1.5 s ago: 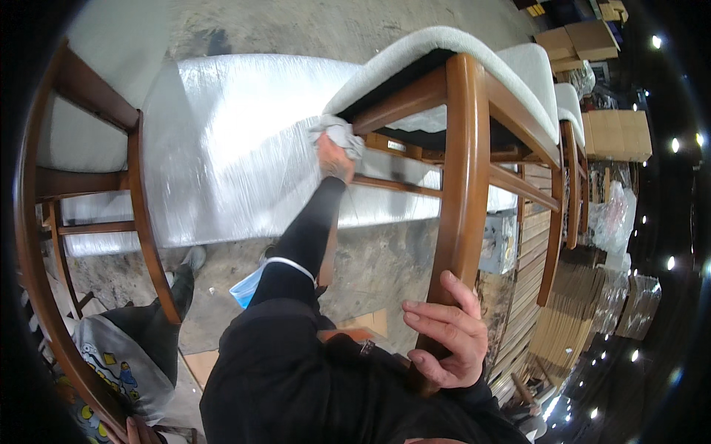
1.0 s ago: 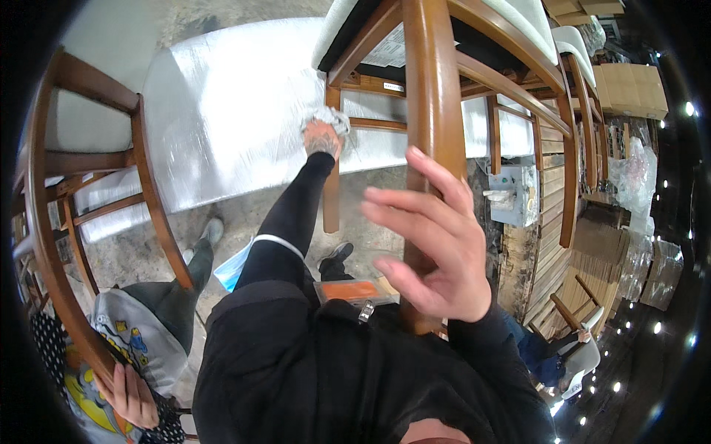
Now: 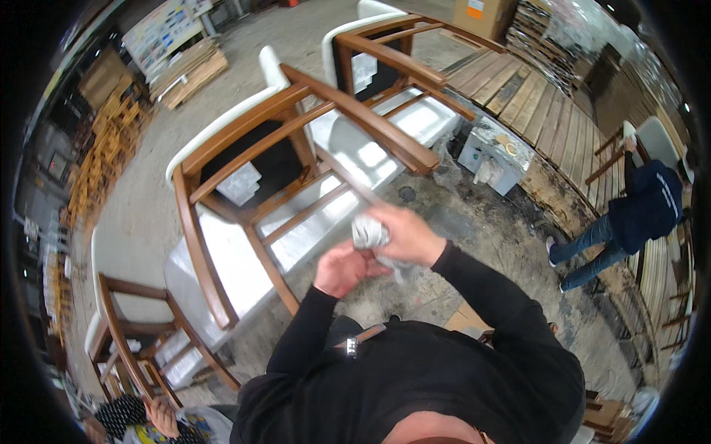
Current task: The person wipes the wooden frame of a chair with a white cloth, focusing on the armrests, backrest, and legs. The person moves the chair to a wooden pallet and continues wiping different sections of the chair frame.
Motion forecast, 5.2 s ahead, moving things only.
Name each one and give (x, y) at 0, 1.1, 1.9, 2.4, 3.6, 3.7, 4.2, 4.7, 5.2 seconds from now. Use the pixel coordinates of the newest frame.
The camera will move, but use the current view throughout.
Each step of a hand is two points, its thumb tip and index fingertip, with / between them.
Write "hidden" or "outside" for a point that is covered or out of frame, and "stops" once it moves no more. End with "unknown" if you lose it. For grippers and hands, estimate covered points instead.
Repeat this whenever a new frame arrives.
white cloth: (370, 232) (342, 164) (349, 164) stops
left hand: (343, 242)/(371, 234) (310, 96)/(296, 85) (308, 100)/(285, 87) (311, 87)/(301, 93) (371, 138)/(343, 160) (368, 143)/(338, 166) (353, 132)/(337, 156) (359, 131)/(343, 142) (362, 139)/(338, 159)
right hand: (371, 249)/(360, 217) (380, 160)/(373, 143) (521, 247)/(521, 252) (498, 72)/(495, 70) (458, 42)/(447, 25) stops

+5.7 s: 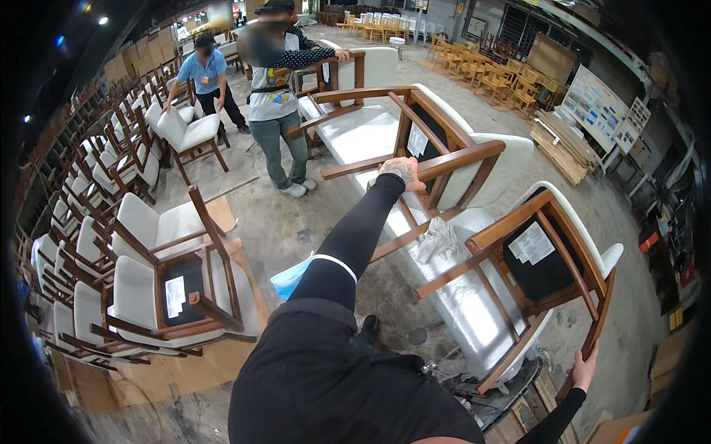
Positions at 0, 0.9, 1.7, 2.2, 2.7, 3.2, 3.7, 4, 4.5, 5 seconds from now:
left hand: (423, 188)/(410, 170) (423, 187)/(410, 172) (419, 188)/(403, 171) (415, 181)/(401, 163) (416, 182)/(401, 166) (415, 184)/(400, 167) (422, 187)/(409, 170) (442, 179)/(422, 169) (435, 183)/(425, 172) (434, 185)/(426, 165)
right hand: (580, 353)/(599, 336) (582, 352)/(599, 335) (578, 351)/(597, 339) (575, 348)/(594, 340) (574, 348)/(595, 340) (576, 349)/(597, 339) (576, 348)/(598, 332) (597, 313)/(613, 306) (587, 324)/(610, 309) (588, 322)/(609, 308)

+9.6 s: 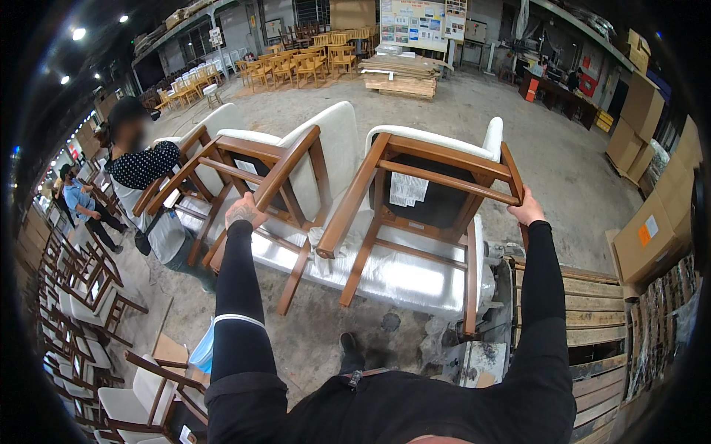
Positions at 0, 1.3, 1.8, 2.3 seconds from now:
left hand: (264, 217)/(250, 203) (266, 195)/(251, 199) (268, 210)/(249, 200) (211, 273)/(219, 285)

